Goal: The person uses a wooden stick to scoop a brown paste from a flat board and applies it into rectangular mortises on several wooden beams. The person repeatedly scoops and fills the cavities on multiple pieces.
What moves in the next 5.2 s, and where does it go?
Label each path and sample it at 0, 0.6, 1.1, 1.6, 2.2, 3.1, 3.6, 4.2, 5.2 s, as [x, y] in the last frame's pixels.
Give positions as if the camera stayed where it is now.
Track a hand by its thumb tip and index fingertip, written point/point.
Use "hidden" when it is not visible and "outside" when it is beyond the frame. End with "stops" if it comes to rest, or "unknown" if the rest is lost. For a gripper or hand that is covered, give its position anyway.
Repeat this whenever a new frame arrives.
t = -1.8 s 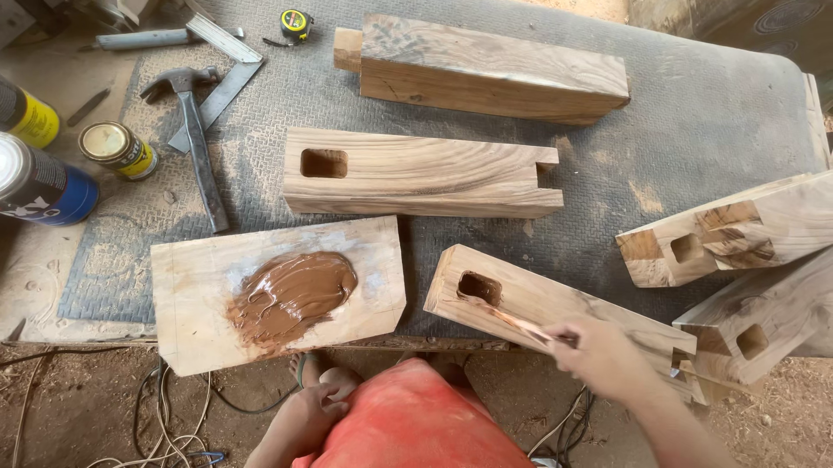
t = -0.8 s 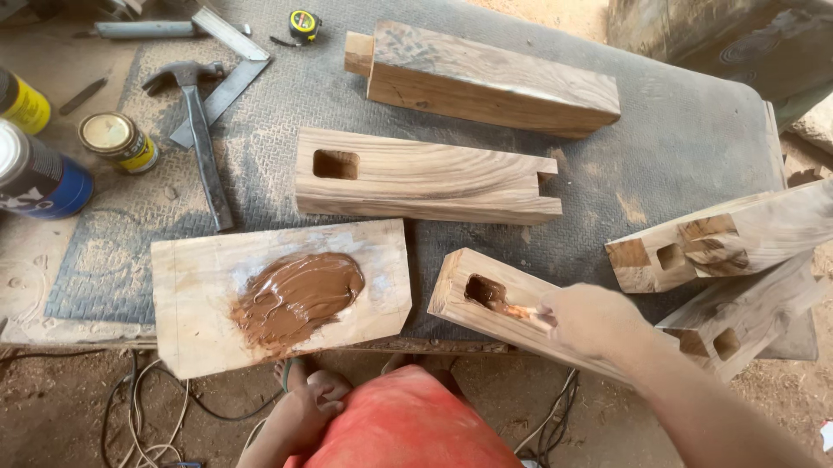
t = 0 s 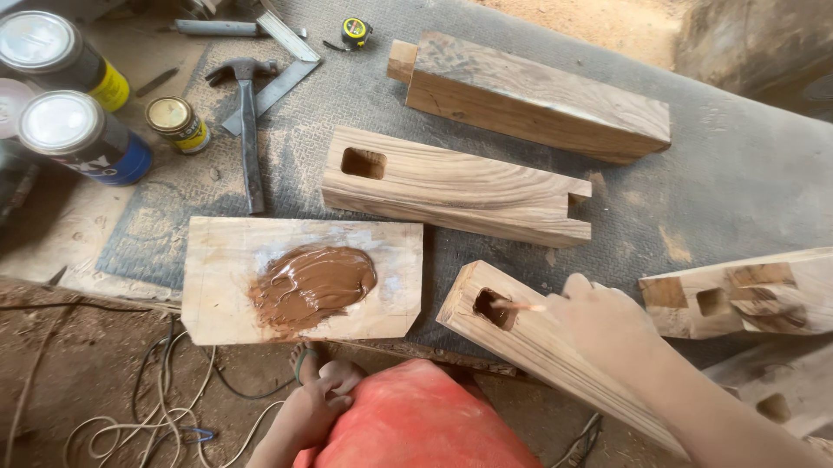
thin wooden stick: [531, 307] [448, 293] [331, 307] [312, 308] [285, 319] [406, 175] [391, 140] [368, 123] [390, 140]
flat board with brown paste: [303, 279] [303, 279] [297, 264] [309, 268] [305, 271] [294, 261] stops
left hand: [347, 400]/[337, 387] [209, 362]/[187, 349] [200, 294]/[172, 263] [196, 302]/[187, 273] [178, 251]/[178, 237] [340, 184]/[327, 153] [353, 179]/[334, 149] [347, 168]/[330, 141] [345, 164]/[328, 136]
right hand: [568, 320]/[564, 310] [474, 329]/[482, 304] [335, 343]/[343, 330] [311, 332]/[322, 321] [306, 322]/[296, 329] [417, 184]/[419, 179] [410, 132]/[417, 137] [383, 108]/[391, 118] [398, 137]/[412, 131]

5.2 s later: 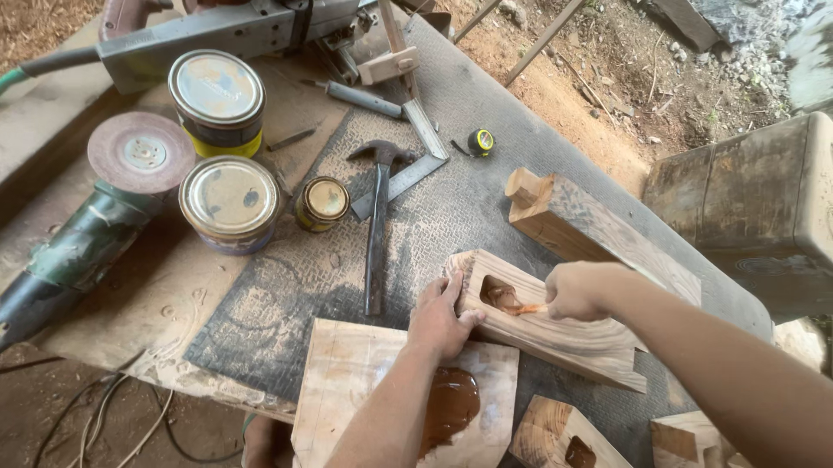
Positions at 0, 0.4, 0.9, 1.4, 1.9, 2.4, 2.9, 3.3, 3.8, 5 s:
thin wooden stick: [536, 308] [533, 304] [517, 290] [530, 284] [518, 290] [517, 293] [527, 296] [540, 289] [532, 283] [514, 280]
wooden beam with mortise and notched end: [547, 320] [544, 319] [550, 320] [552, 324] [554, 332] [556, 340] [558, 337] [559, 339] [557, 338] [554, 335]
right hand: [556, 316]/[556, 304] [564, 301]/[541, 293] [543, 287]/[537, 288] [561, 290]/[543, 284] [538, 288]/[533, 287] [540, 297]/[533, 292] [550, 296]/[540, 293] [570, 295]/[561, 295] [560, 289]/[548, 287] [530, 279]/[524, 275]

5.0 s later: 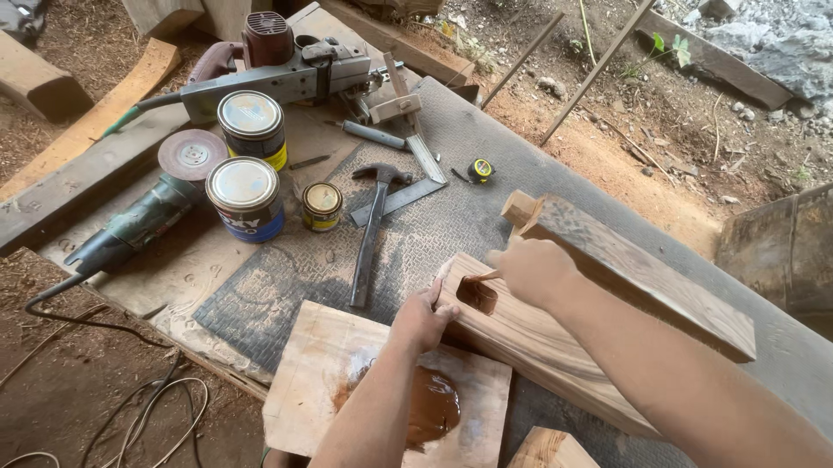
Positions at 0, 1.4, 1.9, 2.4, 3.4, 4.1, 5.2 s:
thin wooden stick: [492, 274] [520, 299] [543, 292] [499, 282] hidden [458, 432] outside
wooden beam with mortise and notched end: [547, 343] [549, 344] [551, 342] [542, 333] [555, 324] [553, 344] [553, 344]
left hand: [455, 307]/[437, 277] [457, 307]/[438, 276] [455, 308]/[437, 277] [458, 307]/[441, 277] [449, 307]/[434, 272] [299, 346]/[299, 310] [379, 351]/[396, 258]
right hand: [505, 271]/[503, 270] [535, 299]/[537, 299] [570, 290]/[577, 292] [517, 277]/[518, 278] [474, 281]/[483, 275] [472, 455]/[474, 431] outside

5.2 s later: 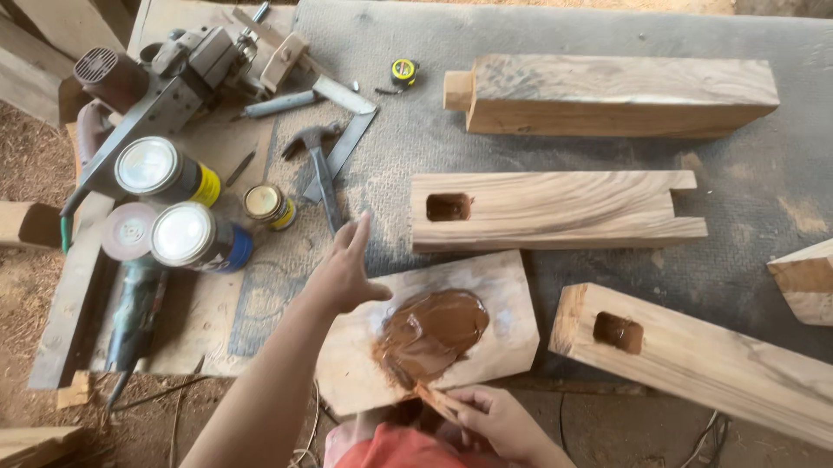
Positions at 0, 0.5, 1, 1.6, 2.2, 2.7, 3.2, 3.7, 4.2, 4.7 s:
thin wooden stick: [439, 402] [530, 348] [507, 272] [490, 279] [455, 251] [456, 245] [477, 248] [458, 249] [460, 258] [431, 256]
left hand: [389, 300]/[359, 212] [419, 235]/[426, 147] [422, 257]/[435, 172] [419, 259]/[436, 178] [419, 257]/[441, 182] [419, 257]/[441, 183] [418, 259]/[437, 181] stops
right hand: [461, 414]/[446, 401] [550, 380]/[544, 360] [525, 298]/[523, 273] [489, 332]/[500, 298] [452, 271]/[460, 257] [463, 278]/[465, 271] [486, 279]/[490, 268] [460, 266]/[464, 262] [465, 282]/[468, 271] [432, 273]/[429, 263]

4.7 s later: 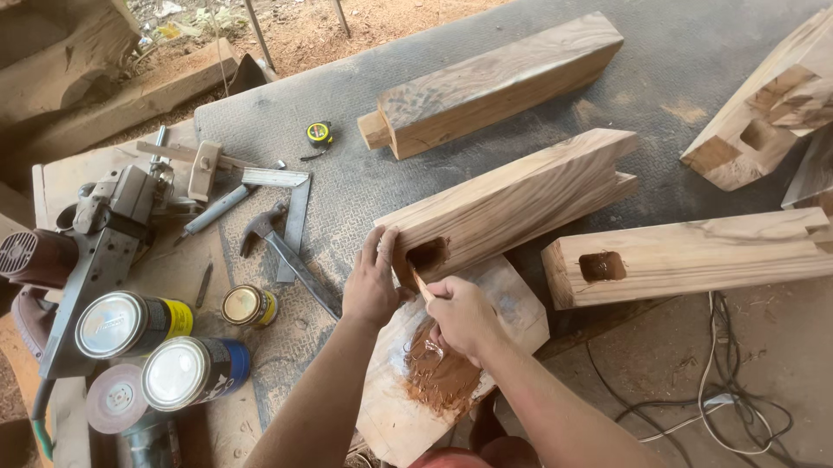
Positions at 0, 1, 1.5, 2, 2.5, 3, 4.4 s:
thin wooden stick: [424, 290] [438, 286] [452, 294] [439, 277] [519, 355] [470, 359] [420, 212]
flat board with brown paste: [440, 358] [440, 358] [440, 358] [440, 358] [440, 358] [437, 339] [462, 349]
wooden beam with mortise and notched end: [508, 205] [508, 203] [507, 204] [509, 200] [492, 180] stops
left hand: [410, 301]/[392, 228] [412, 302]/[391, 227] [410, 299]/[392, 226] [412, 297]/[393, 223] [395, 259]/[355, 199] [349, 386]/[314, 355] [369, 360]/[326, 348]
right hand: [433, 303]/[425, 296] [443, 310]/[443, 298] [462, 313]/[458, 301] [455, 293]/[449, 287] [541, 371]/[529, 356] [489, 385]/[488, 371] [441, 202]/[439, 206]

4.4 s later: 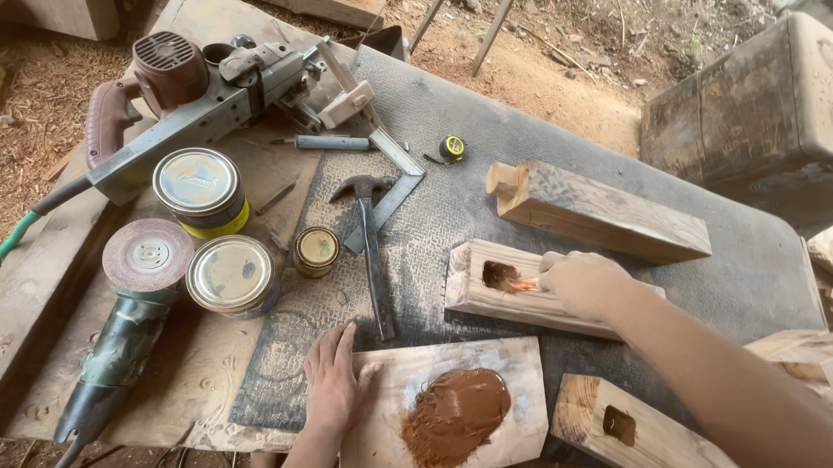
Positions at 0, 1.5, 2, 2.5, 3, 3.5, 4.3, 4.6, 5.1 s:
thin wooden stick: [532, 283] [546, 288] [544, 310] [564, 320] [534, 293] [529, 302] [525, 305] [506, 307] [547, 315]
right hand: [562, 292]/[551, 291] [564, 297]/[563, 292] [568, 323]/[564, 322] [586, 329]/[578, 325] [548, 309]/[545, 306] [544, 314]/[544, 308] [535, 327]/[529, 327] [515, 326]/[508, 318] [560, 338]/[562, 324]

